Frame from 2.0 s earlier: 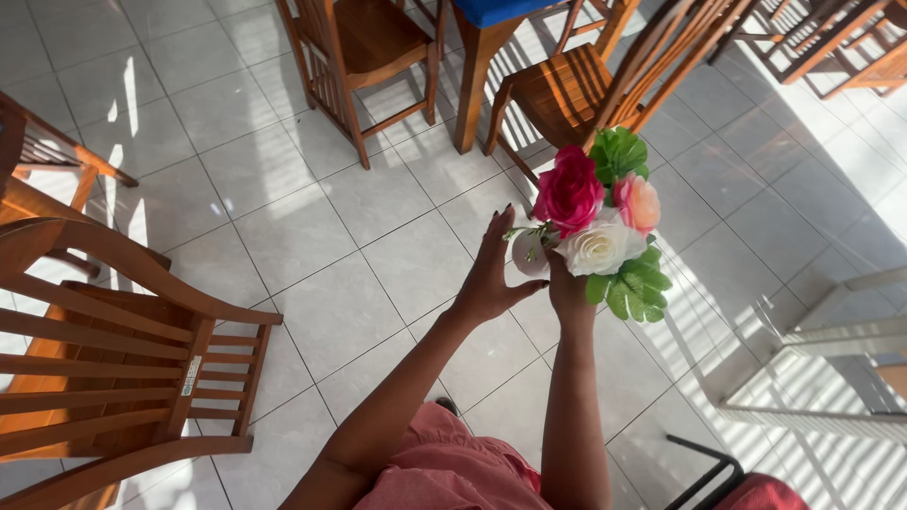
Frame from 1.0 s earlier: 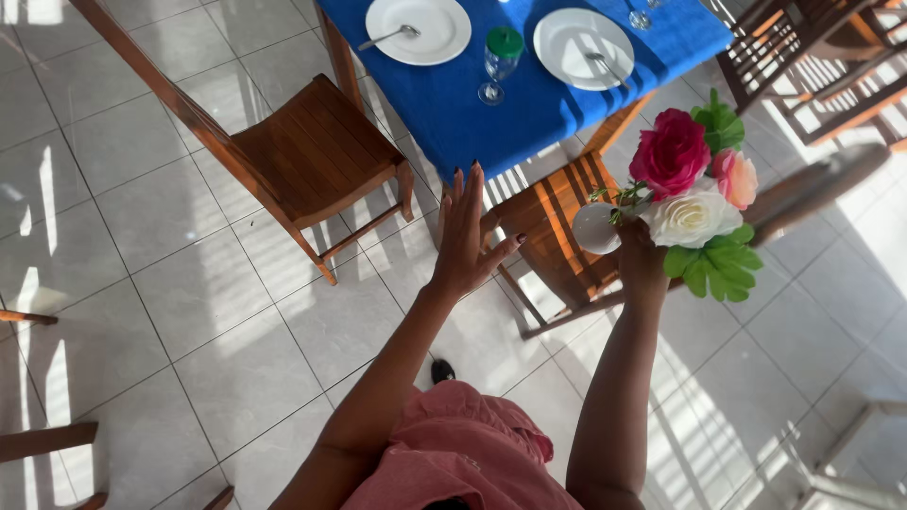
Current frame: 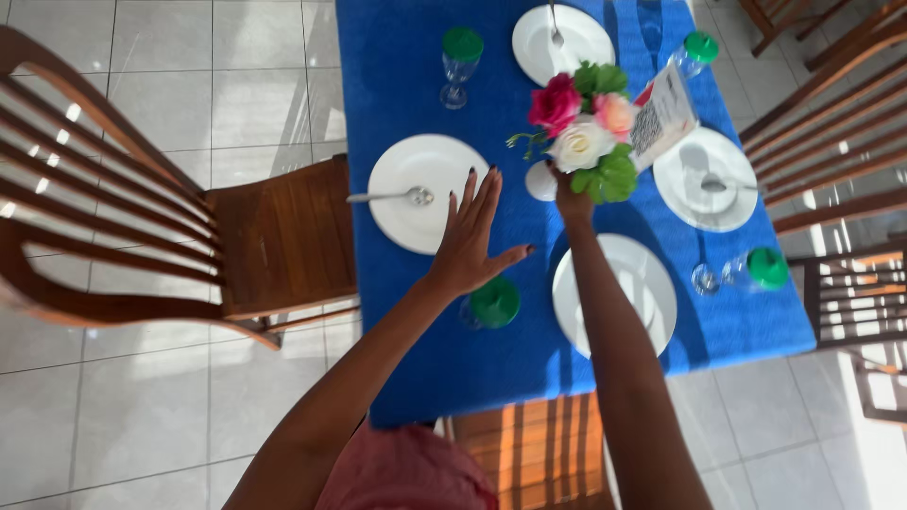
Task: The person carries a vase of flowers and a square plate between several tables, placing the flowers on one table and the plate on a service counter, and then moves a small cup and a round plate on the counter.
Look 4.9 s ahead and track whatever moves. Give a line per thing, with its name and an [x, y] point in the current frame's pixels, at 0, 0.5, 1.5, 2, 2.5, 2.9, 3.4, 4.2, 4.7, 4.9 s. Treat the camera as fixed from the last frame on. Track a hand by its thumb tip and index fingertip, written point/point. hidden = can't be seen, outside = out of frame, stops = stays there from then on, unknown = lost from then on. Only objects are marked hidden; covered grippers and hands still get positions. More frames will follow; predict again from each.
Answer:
white vase with magenta, white and peach roses: [574, 139] [536, 134] [557, 137] stops
left hand: [530, 253]/[497, 175] [522, 213]/[481, 156] [509, 250]/[513, 172] outside unknown
right hand: [545, 162]/[555, 151] [524, 146]/[536, 132] [606, 252]/[658, 232] outside unknown

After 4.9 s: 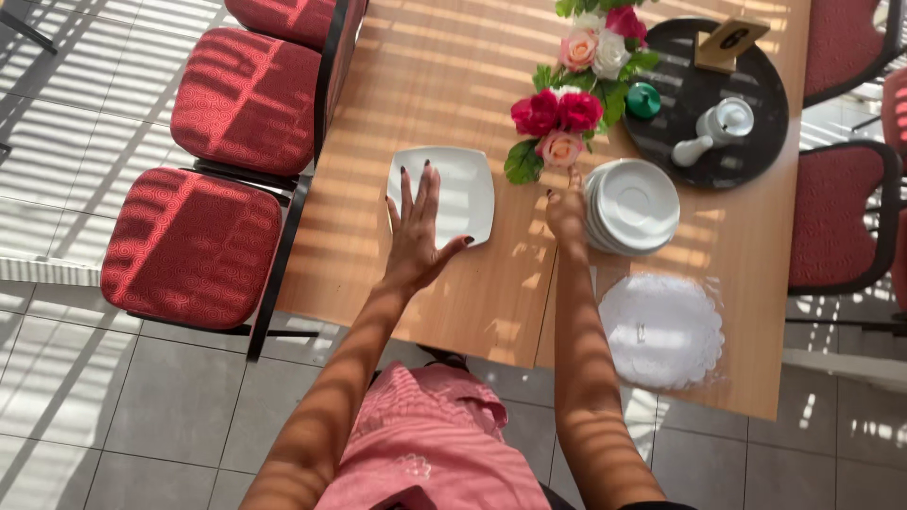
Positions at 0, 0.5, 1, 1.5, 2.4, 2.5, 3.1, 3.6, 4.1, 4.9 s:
vase with two crimson roses and a peach rose: [553, 135] [535, 152] [491, 137] outside outside outside outside hidden hidden hidden
left hand: [476, 240]/[433, 170] [487, 226]/[445, 170] [450, 261]/[387, 194] outside outside outside outside outside outside unknown
right hand: [547, 189]/[569, 163] [522, 170]/[536, 148] [471, 191]/[479, 160] outside outside outside outside outside outside unknown

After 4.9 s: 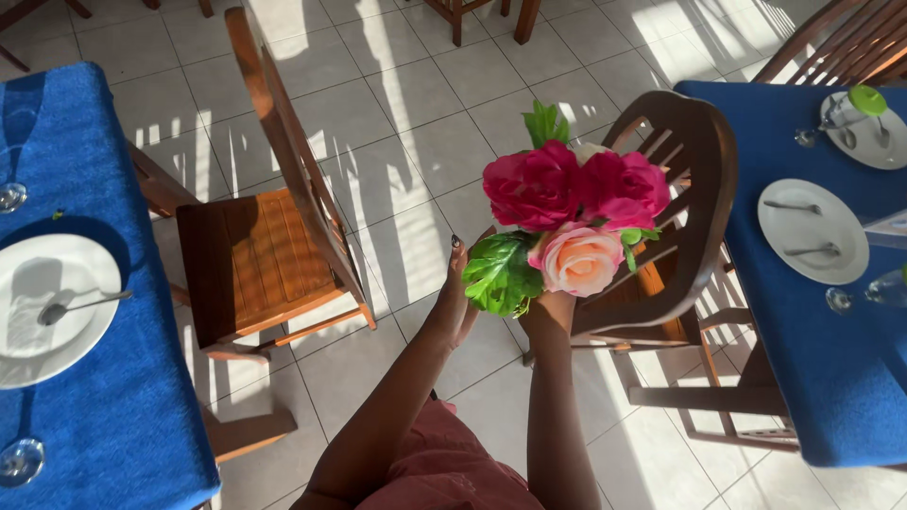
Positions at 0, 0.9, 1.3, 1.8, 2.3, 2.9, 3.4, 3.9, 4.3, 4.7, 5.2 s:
vase with two crimson roses and a peach rose: [567, 229] outside outside outside outside outside outside outside outside outside hidden
left hand: [453, 243]/[493, 231] outside outside outside outside outside outside outside outside outside outside
right hand: [515, 274]/[536, 247] outside outside outside outside outside outside outside outside outside outside

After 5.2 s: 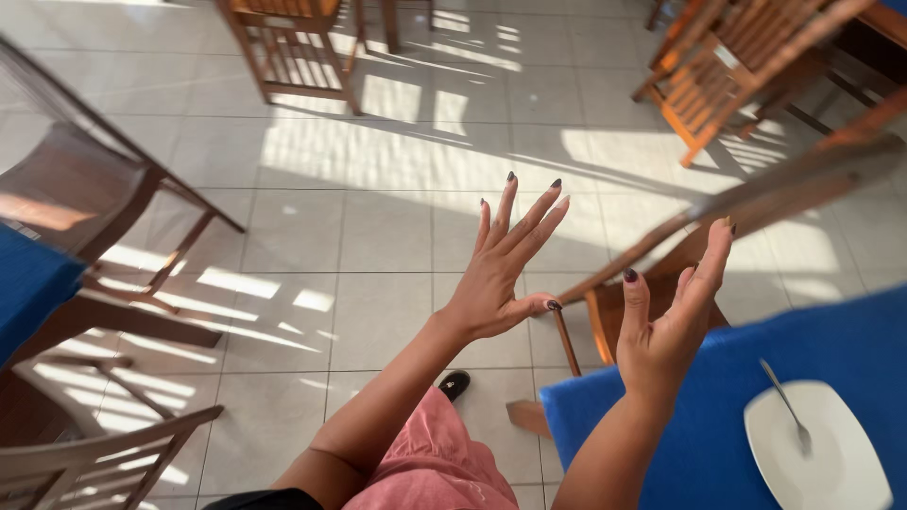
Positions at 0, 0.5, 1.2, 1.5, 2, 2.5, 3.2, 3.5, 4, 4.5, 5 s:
left hand: [561, 311]/[560, 201] [221, 139]/[167, 67] outside outside outside outside outside outside outside outside outside
right hand: [627, 267]/[726, 228] [281, 84]/[304, 23] outside outside outside outside outside outside outside outside outside

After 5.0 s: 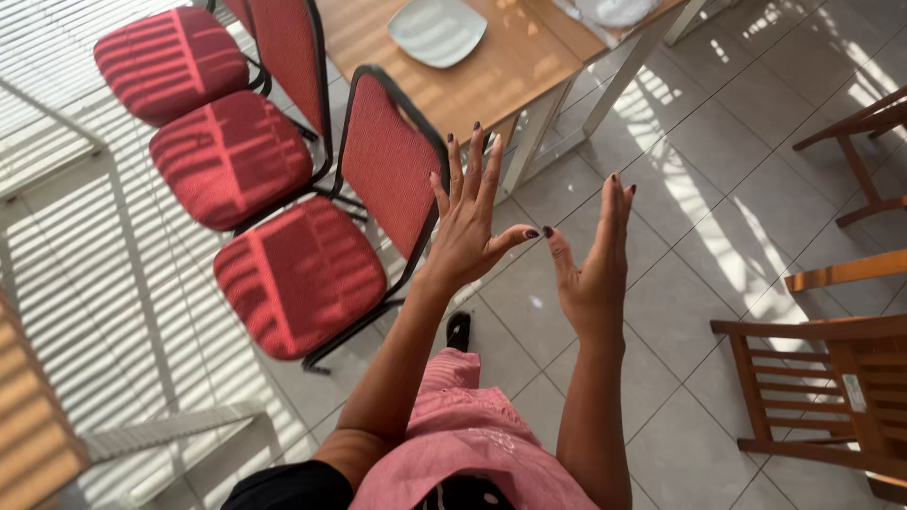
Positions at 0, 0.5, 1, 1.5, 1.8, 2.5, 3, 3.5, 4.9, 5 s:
white vase with two white roses, a peach and a magenta rose: hidden hidden outside outside outside outside [384, 296] outside hidden hidden
left hand: [536, 242]/[494, 147] [497, 45]/outside outside outside outside [394, 6]/[341, 20] [482, 439]/[402, 400] outside unknown
right hand: [545, 236]/[609, 187] [546, 31]/outside outside outside outside outside [418, 348]/[381, 361] outside unknown

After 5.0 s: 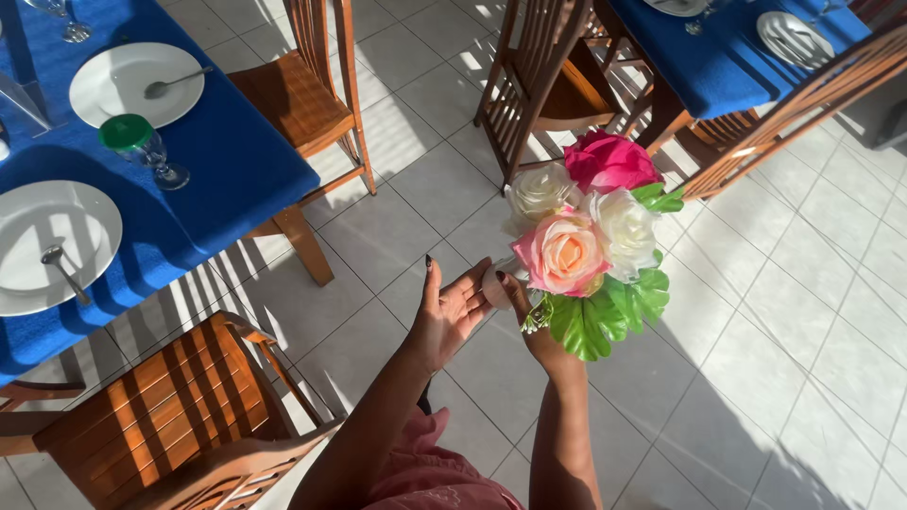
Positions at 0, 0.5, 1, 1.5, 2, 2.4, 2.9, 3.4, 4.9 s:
white vase with two white roses, a peach and a magenta rose: [574, 248] outside outside outside outside outside outside outside outside
left hand: [427, 260]/[492, 263] [462, 34]/[509, 58] outside outside outside outside outside outside outside
right hand: [513, 271]/[530, 249] [518, 41]/[529, 43] outside outside outside outside outside outside outside

